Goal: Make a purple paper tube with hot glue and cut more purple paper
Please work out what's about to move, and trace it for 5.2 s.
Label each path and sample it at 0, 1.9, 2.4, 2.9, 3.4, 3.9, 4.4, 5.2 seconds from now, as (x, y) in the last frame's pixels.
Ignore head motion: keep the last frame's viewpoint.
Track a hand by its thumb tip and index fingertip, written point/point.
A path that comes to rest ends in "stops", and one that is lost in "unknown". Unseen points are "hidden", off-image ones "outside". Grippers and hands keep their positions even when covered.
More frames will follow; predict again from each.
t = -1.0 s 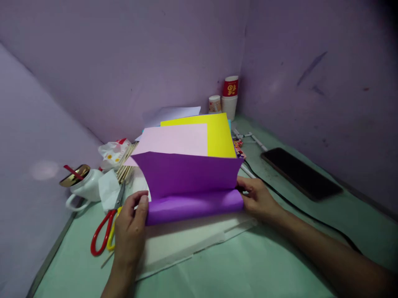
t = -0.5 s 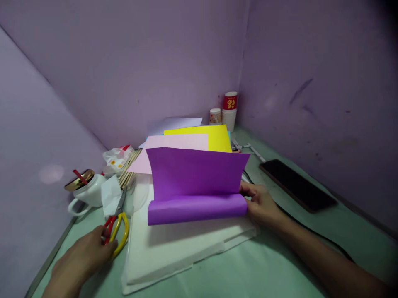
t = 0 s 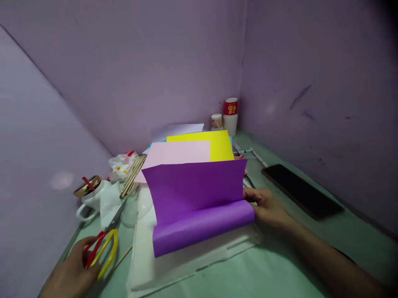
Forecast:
purple paper sheet rolled into a tube: (200, 209) (204, 219) (205, 236) (206, 239) (203, 243) stops
scissors with red and yellow handles: (108, 236) hidden (128, 283) (125, 287) (123, 285) (121, 291) (121, 285) (113, 286)
right hand: (241, 207)/(234, 207) (247, 205)/(239, 204) (243, 212)/(236, 213) (244, 211)/(238, 213) (243, 213)/(238, 215) (243, 215)/(237, 216) (243, 215)/(236, 214) (246, 214)/(238, 213)

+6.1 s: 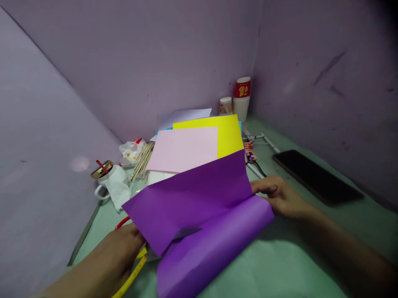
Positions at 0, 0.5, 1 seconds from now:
purple paper sheet rolled into a tube: (208, 230) (208, 232) (205, 239)
scissors with red and yellow handles: (143, 251) (140, 257) (147, 268)
left hand: (146, 252)/(168, 236) (151, 249)/(171, 247) (160, 254)/(176, 240)

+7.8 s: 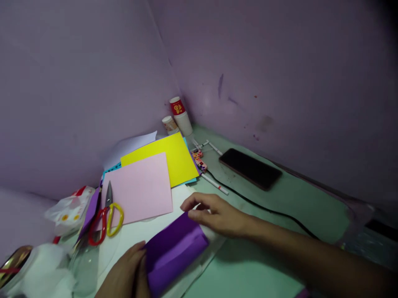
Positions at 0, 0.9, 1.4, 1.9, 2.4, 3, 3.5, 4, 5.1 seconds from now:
purple paper sheet rolled into a tube: (175, 252) (162, 257) (153, 252) (158, 259) (147, 252) (139, 249) (131, 253) (143, 258) (159, 245)
left hand: (137, 261)/(144, 248) (145, 278)/(148, 252) outside/(173, 295) outside outside outside outside outside (145, 269)/(146, 276)
right hand: (188, 220)/(183, 213) (192, 267)/(197, 279) outside (190, 245)/(188, 256) (180, 246)/(182, 244) (171, 232)/(177, 211) (144, 243)/(158, 196) (191, 279)/(178, 290) (188, 264)/(181, 247)

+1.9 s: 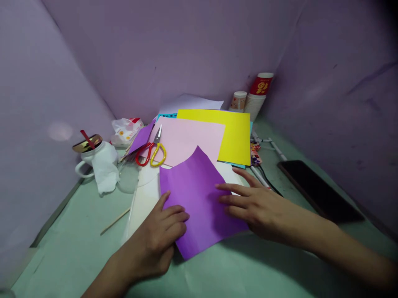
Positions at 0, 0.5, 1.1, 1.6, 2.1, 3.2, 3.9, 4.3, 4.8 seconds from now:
purple paper sheet rolled into a tube: (198, 203) (191, 192) (185, 186) (177, 185) (187, 194) (199, 194) (200, 190) (197, 188) (199, 187)
left hand: (170, 238)/(188, 236) (173, 226)/(176, 230) (175, 220)/(178, 234) (176, 228)/(183, 230) (204, 243)/(206, 232) (181, 203)/(177, 207) (187, 207)/(189, 203) (184, 184)/(176, 196) (183, 179)/(182, 175)
right hand: (233, 212)/(226, 218) (223, 207)/(222, 206) (220, 191)/(223, 179) (194, 184)/(213, 157) (223, 235)/(210, 234) (225, 223)/(222, 207) (224, 205)/(220, 203) (218, 180)/(221, 189) (214, 173)/(215, 174)

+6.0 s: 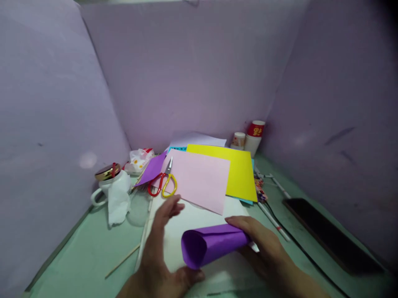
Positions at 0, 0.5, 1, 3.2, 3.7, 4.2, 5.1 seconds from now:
purple paper sheet rolled into a tube: (215, 244) (229, 227) (189, 237) (235, 214) (224, 209) (210, 208) (209, 209)
left hand: (197, 271)/(168, 202) (225, 283)/(186, 203) (215, 266)/(211, 223) unknown
right hand: (236, 238)/(230, 223) (220, 259)/(212, 232) (213, 263)/(204, 226) (256, 230)/(267, 235) (252, 217)/(253, 218) (252, 217)/(245, 211) (239, 218)/(237, 216)

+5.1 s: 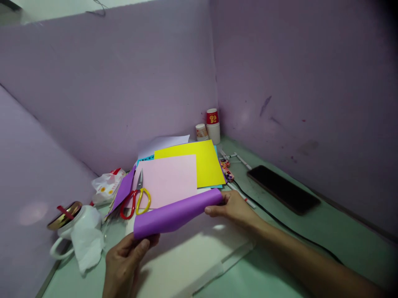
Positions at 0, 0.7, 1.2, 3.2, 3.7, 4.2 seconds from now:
purple paper sheet rolled into a tube: (178, 214) (180, 220) (180, 220) hidden hidden (184, 223)
small patterned paper cup: (201, 132) (201, 132) (201, 132) (201, 132) (200, 132) (204, 154)
left hand: (150, 238)/(149, 230) (155, 235)/(152, 235) (157, 231)/(154, 243) unknown
right hand: (205, 212)/(206, 209) (203, 215)/(206, 212) (207, 215)/(213, 213) (203, 137)/(206, 133) (198, 127)/(203, 126) (205, 164)/(192, 144)

